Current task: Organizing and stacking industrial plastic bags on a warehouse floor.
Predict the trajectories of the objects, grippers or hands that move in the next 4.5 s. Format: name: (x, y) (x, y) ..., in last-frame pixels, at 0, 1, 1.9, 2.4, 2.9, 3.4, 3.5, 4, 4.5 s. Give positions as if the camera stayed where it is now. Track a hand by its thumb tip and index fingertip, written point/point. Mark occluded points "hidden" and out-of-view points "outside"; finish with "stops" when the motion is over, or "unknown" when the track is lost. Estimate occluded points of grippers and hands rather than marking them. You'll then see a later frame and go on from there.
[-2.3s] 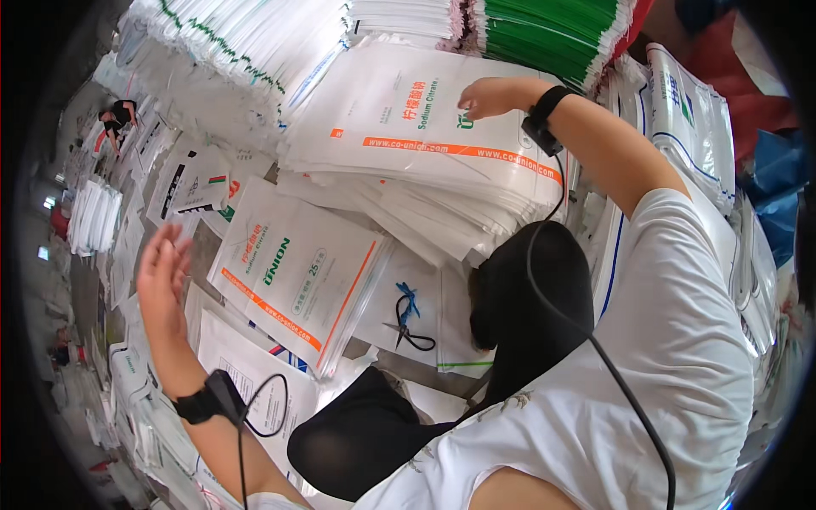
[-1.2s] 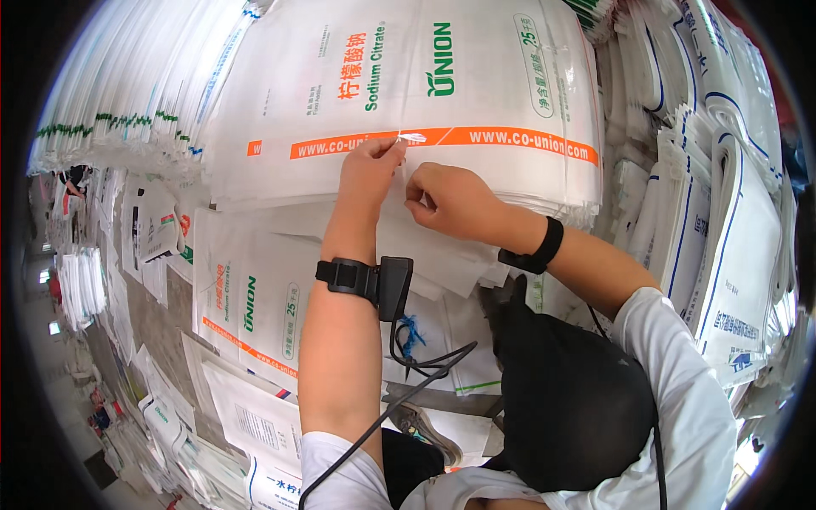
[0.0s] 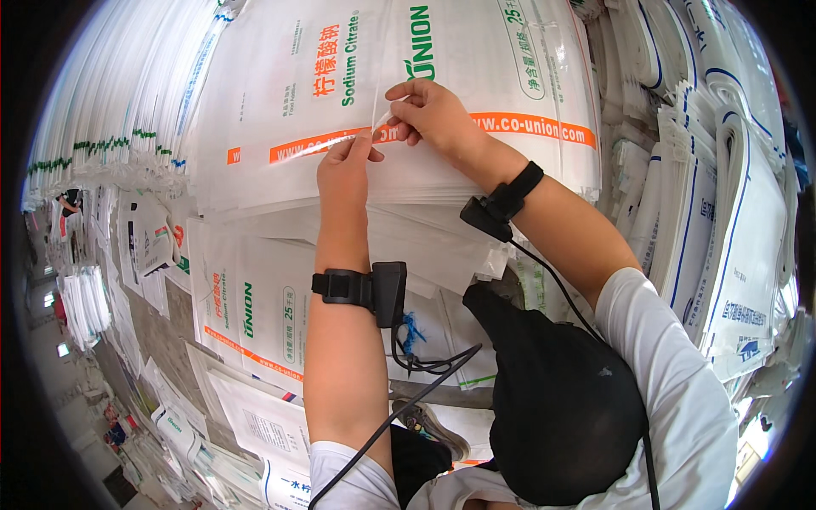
white plastic tie string: (379, 130) (368, 135) (368, 148) (379, 127) (381, 132) (390, 138) (390, 138) (375, 122) (370, 123)
left hand: (367, 132)/(377, 144) (369, 137)/(377, 138) (367, 141)/(365, 130) (370, 140)/(368, 132) (374, 141)/(374, 135) (383, 139)/(380, 134) (387, 139)/(382, 133) (362, 118)/(375, 123) (362, 123)/(378, 132)
right hand: (395, 106)/(392, 102) (381, 132)/(385, 124) (382, 140)/(370, 131) (396, 116)/(394, 109) (396, 131)/(393, 125) (410, 177)/(399, 170) (411, 177)/(398, 169) (400, 136)/(404, 104) (384, 120)/(385, 119)

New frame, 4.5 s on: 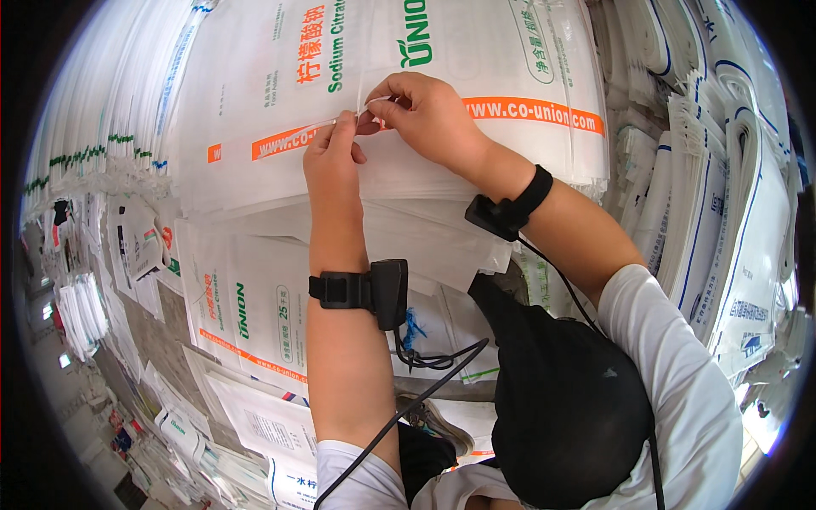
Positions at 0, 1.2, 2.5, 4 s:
black scissors with blue ribbon: (412, 354) (412, 354) (412, 354) (360, 282)
white plastic tie string: (361, 112) (364, 108) hidden (354, 139)
left hand: (351, 112)/(370, 121) (353, 116)/(367, 124) (363, 305)/(357, 299) (347, 274)/(356, 268)
right hand: (376, 108)/(378, 106) (393, 86)/(390, 86) (418, 148)/(408, 136) (428, 289)/(381, 288)

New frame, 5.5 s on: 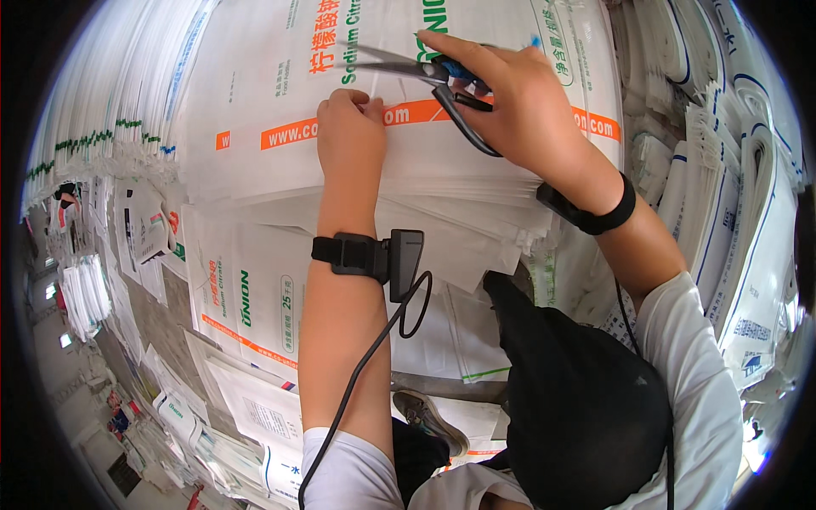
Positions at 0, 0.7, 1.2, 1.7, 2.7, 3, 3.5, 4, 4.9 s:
black scissors with blue ribbon: (440, 79) (427, 102) (397, 118) (397, 121) (456, 334) (456, 339) (458, 347) stops
white plastic tie string: (374, 94) (347, 120) (343, 122) (346, 124) hidden hidden hidden hidden hidden
left hand: (376, 104)/(359, 102) (355, 119)/(339, 112) (352, 119)/(321, 114) (354, 120)/(321, 115) (402, 447)/(392, 422) outside (257, 462)/(230, 428) (292, 475)/(255, 442) (299, 474)/(265, 442)
right hand: (448, 103)/(436, 45) (422, 123)/(442, 98) (397, 141)/(419, 115) (381, 139)/(407, 126) (473, 326)/(464, 315) (456, 387)/(418, 345) unknown

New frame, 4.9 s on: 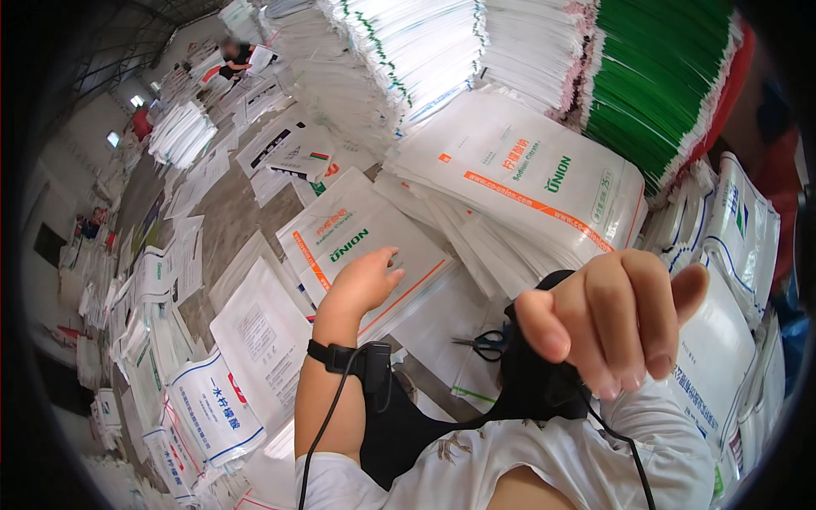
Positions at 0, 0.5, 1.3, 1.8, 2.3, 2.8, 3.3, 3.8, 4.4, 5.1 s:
white UNION bags with orange stripes: (535, 168) (535, 168) (535, 168) (535, 168) (535, 168) (532, 171) (530, 187) (524, 190) stops
left hand: (400, 273)/(393, 253) (401, 283)/(395, 263) (387, 292)/(383, 269) (387, 292)/(384, 270) (393, 294)/(387, 271) (392, 298)/(388, 273) (408, 297)/(405, 277) (499, 256)/(500, 246) (584, 224)/(580, 215) (589, 210)/(584, 216)
right hand: (702, 257)/(661, 374) (638, 182)/(623, 195) (603, 266)/(612, 264) (591, 249)/(594, 254) (584, 252)/(582, 258) (570, 251)/(566, 254) (537, 275)/(538, 273) (593, 220)/(596, 214) (607, 216)/(605, 215) (600, 216)/(600, 216)

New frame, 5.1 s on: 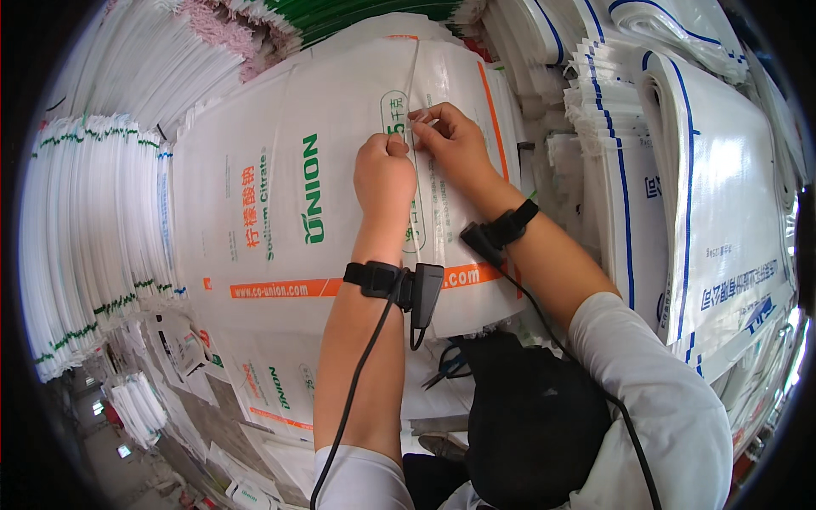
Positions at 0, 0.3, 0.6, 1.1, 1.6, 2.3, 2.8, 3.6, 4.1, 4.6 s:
white plastic tie string: (413, 121) (424, 124) (438, 118) (426, 136) (427, 137) (527, 101) hidden hidden hidden hidden
white UNION bags with orange stripes: (306, 194) (306, 194) (306, 194) (306, 194) (306, 194) (306, 194) (311, 190) (255, 155) (277, 224) (273, 221)
left hand: (395, 140)/(399, 151) (417, 143)/(419, 151) (436, 114)/(438, 118) (412, 233)/(419, 244) (409, 230)/(424, 220) (422, 435)/(417, 421) outside (322, 473)/(305, 453) (326, 471)/(310, 452) (326, 461)/(311, 442)
right hand: (419, 127)/(420, 123) (426, 123)/(425, 123) (428, 120)/(425, 123) (430, 122)/(427, 125) (429, 118)/(426, 122) (509, 122)/(499, 118) (506, 236)/(514, 220) (456, 213)/(463, 196) (466, 240)/(479, 222) (400, 230)/(417, 204)

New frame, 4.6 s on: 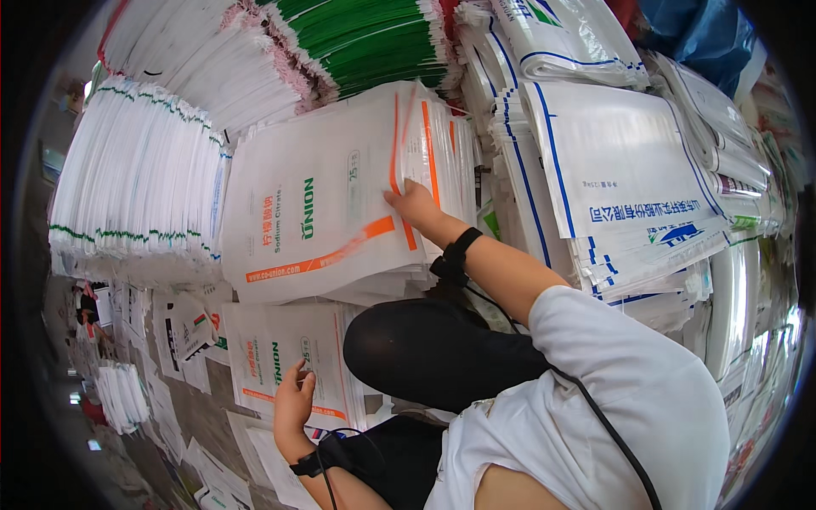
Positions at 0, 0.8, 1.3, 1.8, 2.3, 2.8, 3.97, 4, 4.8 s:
left hand: (311, 377)/(302, 362) (310, 374)/(302, 359) (310, 375)/(301, 361) (313, 369)/(305, 356) (318, 361)/(310, 348) (298, 333)/(292, 316) (392, 267)/(382, 259) (386, 266)/(379, 260) (393, 273)/(389, 269)
right hand: (393, 199)/(405, 191) (423, 191)/(438, 184) (437, 204)/(449, 200) (350, 236)/(355, 224) (420, 222)/(432, 208) (431, 216)/(436, 205) (356, 252)/(354, 248) (362, 236)/(359, 232) (379, 195)/(379, 191)

